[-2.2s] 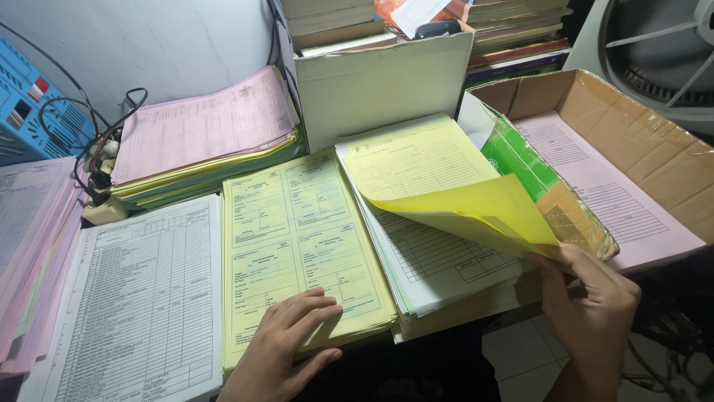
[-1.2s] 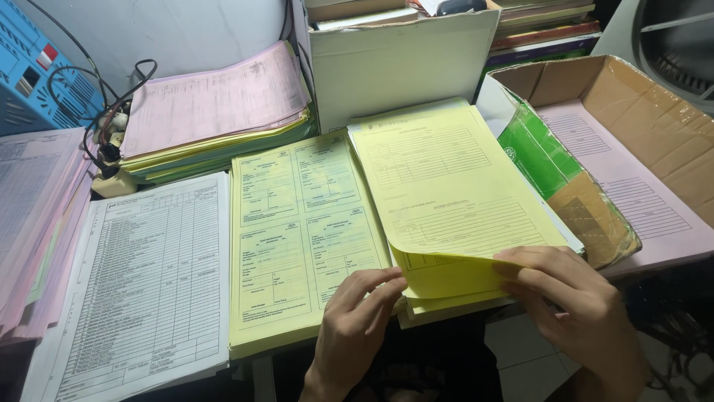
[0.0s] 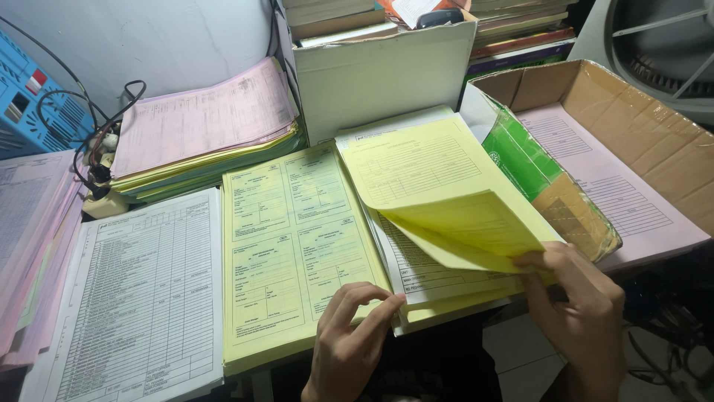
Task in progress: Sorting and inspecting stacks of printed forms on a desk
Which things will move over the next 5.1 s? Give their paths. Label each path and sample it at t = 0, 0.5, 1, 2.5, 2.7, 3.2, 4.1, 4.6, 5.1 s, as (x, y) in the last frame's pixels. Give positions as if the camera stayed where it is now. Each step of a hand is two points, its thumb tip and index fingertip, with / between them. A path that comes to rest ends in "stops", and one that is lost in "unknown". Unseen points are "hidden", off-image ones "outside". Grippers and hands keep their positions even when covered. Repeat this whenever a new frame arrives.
yellow form with two ruled tables: (441, 201) (446, 199) (452, 197) (294, 242) (297, 241) (303, 248) (302, 245) stops
left hand: (395, 304)/(399, 294) (417, 314)/(418, 300) (420, 317)/(421, 301) (259, 357)/(242, 311) (262, 358)/(246, 311) (337, 198)/(333, 168) (332, 171)/(322, 165) (323, 166)/(318, 166) (262, 306)/(236, 255)
right hand: (529, 264)/(521, 262) (534, 250)/(526, 246) (558, 253)/(524, 243) (314, 327)/(320, 319) (315, 326)/(323, 318) (320, 342)/(321, 322) (326, 330)/(326, 316) (323, 330)/(326, 320) (346, 317)/(336, 318)

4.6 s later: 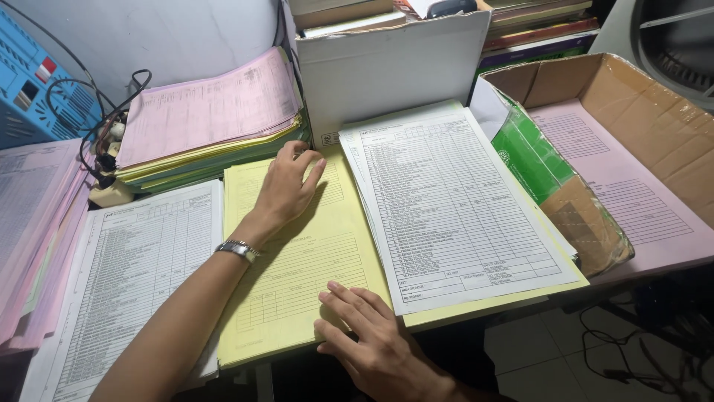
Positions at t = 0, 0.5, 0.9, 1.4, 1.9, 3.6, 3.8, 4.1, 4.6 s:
left hand: (324, 163)/(320, 163) (256, 308)/(232, 255) outside/(159, 324) outside/(143, 352) (191, 382)/(149, 332) unknown
right hand: (316, 338)/(319, 329) (339, 326)/(330, 326) (327, 333)/(324, 328) (320, 336)/(313, 329) (321, 336)/(311, 328) (431, 365)/(429, 355) (488, 284)/(487, 266) (494, 278)/(487, 252) (547, 283)/(502, 267)

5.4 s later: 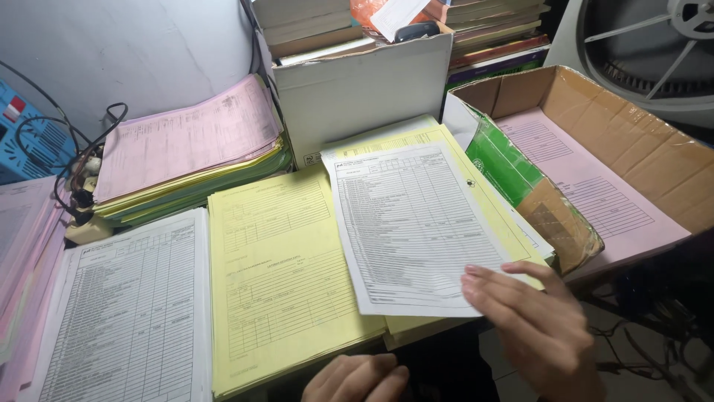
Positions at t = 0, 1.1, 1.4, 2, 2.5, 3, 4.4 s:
white checklist form: (413, 229) (96, 268) (104, 313) (112, 325) (119, 334) stops
yellow form with emblem: (482, 201) (482, 201) (482, 201) (482, 201) (405, 214) (409, 204) (271, 266)
left hand: (408, 367)/(408, 363) (102, 358)/(98, 363) (91, 385)/(94, 387) outside/(114, 378) outside/(132, 398) outside/(142, 401) (238, 399)/(204, 329)
right hand: (495, 302)/(463, 297) (489, 300)/(469, 271) (490, 296)/(467, 267) (487, 290)/(468, 265) (492, 289)/(466, 272) (512, 254)/(487, 250) (329, 335)/(298, 336)

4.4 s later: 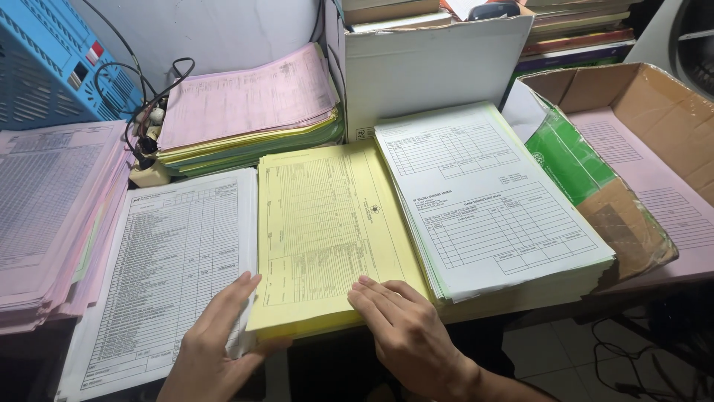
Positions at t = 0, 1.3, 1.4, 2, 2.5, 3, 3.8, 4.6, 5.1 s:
white form with two tables: (477, 192) (477, 192) (477, 192) (479, 190) (480, 194) (481, 191) (495, 189) (430, 216) (306, 215)
light green form: hidden hidden hidden hidden (475, 256) (470, 244) (478, 198) stops
left hand: (283, 348)/(258, 278) (307, 340)/(295, 287) (307, 339)/(296, 288) (309, 338)/(298, 291) (310, 338)/(298, 293) (310, 336)/(298, 289) (309, 335)/(298, 286) (402, 330)/(410, 304) (271, 316)/(287, 289)
right hand: (381, 300)/(351, 297) (552, 281)/(544, 241) (555, 281)/(542, 245) (581, 251)/(585, 245) (586, 257)/(574, 254) (575, 250)/(596, 248) (588, 238)/(629, 228) (472, 334)/(457, 329) (493, 300)/(501, 272)

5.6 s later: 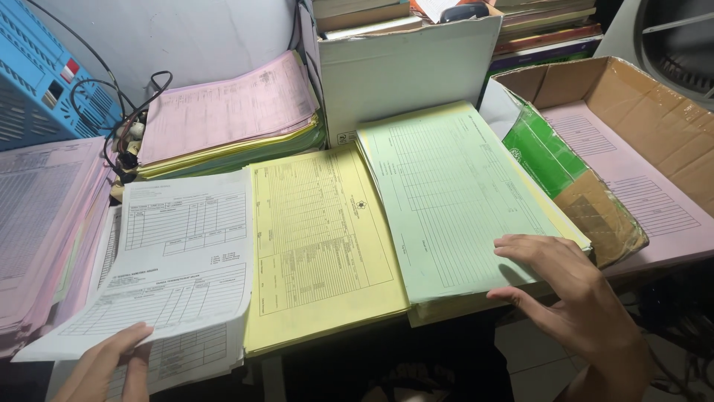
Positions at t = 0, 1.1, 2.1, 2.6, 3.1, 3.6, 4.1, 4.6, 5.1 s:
light green form: (455, 199) (455, 199) (455, 190) (456, 187) (446, 240) (433, 266) (414, 240) (223, 123) (164, 67)
left hand: (138, 360)/(152, 331) outside/(172, 362) (171, 400)/(166, 341) (246, 349)/(235, 318) (376, 305)/(364, 264) (370, 340)/(386, 312) (378, 302)/(378, 300) (248, 194)/(253, 182) (209, 113)/(213, 96)
right hand: (490, 296)/(496, 254) (513, 281)/(494, 264) (528, 256)/(509, 254) (533, 254)/(510, 254) (545, 305)/(511, 303) (550, 274)/(521, 269) (514, 272)/(506, 257) (490, 252)/(492, 226) (490, 251)/(485, 231)

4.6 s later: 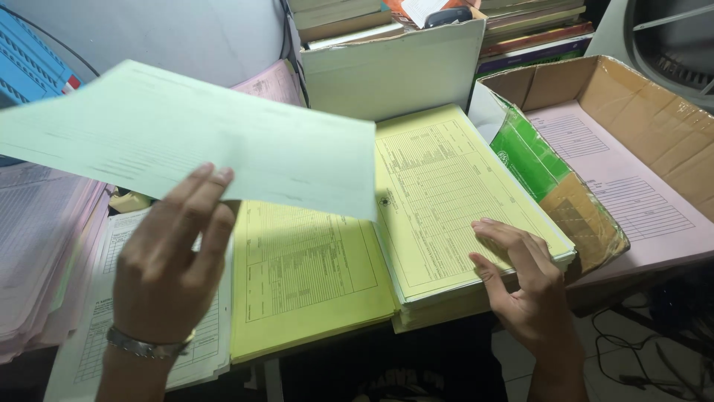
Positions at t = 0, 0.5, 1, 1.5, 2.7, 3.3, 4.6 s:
light green form: (195, 140) (150, 84) (213, 114) (219, 124) stops
yellow form with emblem: (452, 199) (452, 199) (452, 199) (452, 199) (426, 203) (333, 249) (308, 242)
white form with sideways tables: hidden hidden hidden hidden (515, 208) (515, 208) (438, 194)
left hand: (228, 206)/(231, 195) (197, 125)/(200, 109) (257, 156)/(251, 132) (260, 171)/(261, 138) (327, 338)/(328, 283) (356, 326)/(363, 310) (334, 333)/(334, 310)
right hand: (474, 259)/(475, 232) (474, 257)/(469, 238) (474, 255)/(466, 239) (474, 253)/(464, 241) (493, 276)/(458, 273) (392, 351)/(382, 333) (523, 270)/(495, 260)

